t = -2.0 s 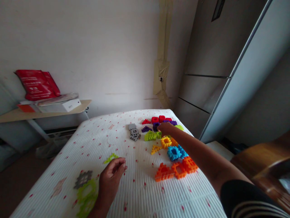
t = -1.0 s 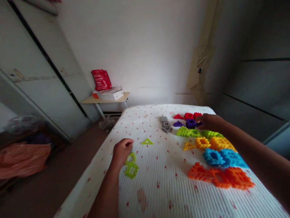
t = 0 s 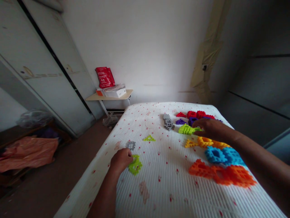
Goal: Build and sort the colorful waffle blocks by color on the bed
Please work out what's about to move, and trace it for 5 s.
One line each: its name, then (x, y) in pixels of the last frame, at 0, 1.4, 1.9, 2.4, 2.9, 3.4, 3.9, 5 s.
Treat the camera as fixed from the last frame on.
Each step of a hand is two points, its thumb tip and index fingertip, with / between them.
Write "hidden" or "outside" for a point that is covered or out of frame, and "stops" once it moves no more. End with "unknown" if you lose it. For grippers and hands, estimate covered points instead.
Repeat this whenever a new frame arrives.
green square frame waffle block: (134, 158) (157, 147) (206, 124) (201, 127) (196, 129) stops
green window waffle block: (135, 167) (135, 167) (135, 167) (135, 167) (135, 167) (135, 167) (135, 164) (174, 143)
left hand: (131, 158)/(131, 158) (160, 145)/(159, 139) (129, 148)/(127, 145) (124, 152)/(121, 150) (125, 153)/(122, 150) (128, 158)/(128, 157) (136, 170)/(137, 164) (172, 147)/(174, 146)
right hand: (195, 132)/(192, 128) (162, 154)/(154, 141) (207, 128)/(202, 121) unknown

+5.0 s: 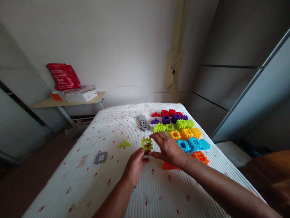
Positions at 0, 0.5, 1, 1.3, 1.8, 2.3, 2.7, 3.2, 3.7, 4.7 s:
green window waffle block: (147, 145) (156, 139) (184, 121) (183, 121) stops
green triangle waffle block: (124, 144) (124, 144) (124, 144) (124, 144) (124, 144) (124, 144) (125, 142) (137, 143) (143, 145) (160, 124)
left hand: (145, 149)/(148, 148) (145, 151)/(149, 146) (135, 149)/(137, 145) (135, 150)/(138, 146) (136, 150)/(138, 147) (121, 142)/(119, 141) (126, 142)/(125, 143) (141, 146)/(138, 144) (142, 146)/(143, 147) (137, 146)/(139, 144)
right hand: (151, 154)/(149, 139) (161, 143)/(156, 130) (187, 124)/(182, 115) (186, 124)/(180, 116) (187, 124)/(181, 116) (186, 122)/(181, 114) (178, 137)/(172, 126) (154, 145)/(151, 142) (147, 150)/(147, 148) (164, 125)/(161, 121)

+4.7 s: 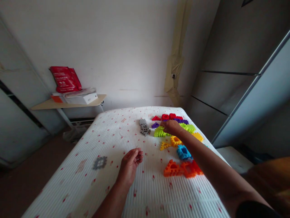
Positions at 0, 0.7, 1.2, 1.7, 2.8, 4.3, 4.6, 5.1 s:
gray square waffle block: (100, 163) (100, 163) (101, 162) (103, 161) (139, 149) (144, 125) stops
left hand: (138, 151)/(139, 150) (138, 151)/(139, 150) (113, 152)/(114, 151) (105, 164)/(104, 162) (137, 153)/(139, 152) (131, 146)/(133, 145) (131, 147)/(133, 145) (128, 151)/(128, 150)
right hand: (165, 130)/(161, 125) (165, 131)/(162, 127) (167, 128)/(165, 122) (155, 177)/(153, 172) (142, 155)/(142, 148) (148, 128)/(143, 123) (147, 126)/(143, 120) outside/(161, 217)

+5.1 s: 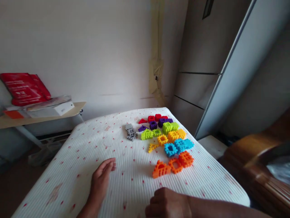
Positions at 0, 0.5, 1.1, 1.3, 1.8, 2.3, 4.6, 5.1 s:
pile of colorful waffle blocks: (164, 140) (164, 140) (164, 140) (164, 140) (164, 140) (158, 143) (140, 158) (135, 158)
left hand: (112, 162)/(113, 160) (85, 189)/(85, 186) (84, 174)/(82, 174) unknown
right hand: outside outside (247, 143)/(244, 141) (249, 145)/(246, 145) (219, 129)/(216, 130) (166, 121)/(165, 120) (134, 119)/(133, 119) (123, 138)/(122, 134)

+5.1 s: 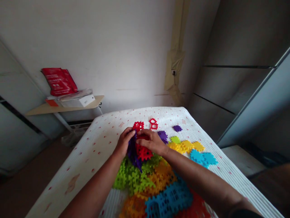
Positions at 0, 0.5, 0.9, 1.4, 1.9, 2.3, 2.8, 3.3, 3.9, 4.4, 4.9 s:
pile of colorful waffle blocks: (150, 165) (153, 175) (152, 178) (149, 176) (151, 181) (149, 183) (140, 171) (141, 174) (138, 170) (135, 172) (131, 175)
left hand: (135, 132)/(135, 133) (123, 173)/(124, 167) outside/(132, 189) (142, 202)/(139, 169) (140, 179)/(137, 158) (123, 211)/(129, 179) (127, 201)/(132, 177) (124, 181)/(120, 162) (107, 163)/(102, 150) (119, 146)/(118, 140) unknown
right hand: (138, 141)/(137, 136) (185, 152)/(183, 142) (186, 154)/(185, 145) (159, 155)/(157, 143) (148, 162)/(145, 139) outside/(194, 208) (158, 185)/(159, 161) (130, 166)/(132, 146) (160, 132)/(161, 128) (138, 137)/(136, 134) (128, 133)/(128, 131)

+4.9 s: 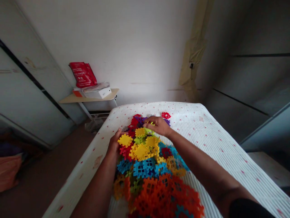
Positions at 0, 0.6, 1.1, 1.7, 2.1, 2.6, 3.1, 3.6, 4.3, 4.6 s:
pile of colorful waffle blocks: (148, 162) (149, 162) (150, 164) (153, 169) (153, 172) (151, 174) (142, 171) (142, 167) (145, 170) (143, 169)
right hand: (146, 124)/(146, 122) (143, 120)/(147, 117) (140, 117)/(138, 121) (156, 155)/(155, 138) (175, 204)/(168, 170) outside/(177, 191) (159, 193)/(156, 169) (146, 151)/(142, 135) (177, 178)/(173, 156) (165, 169)/(161, 149)

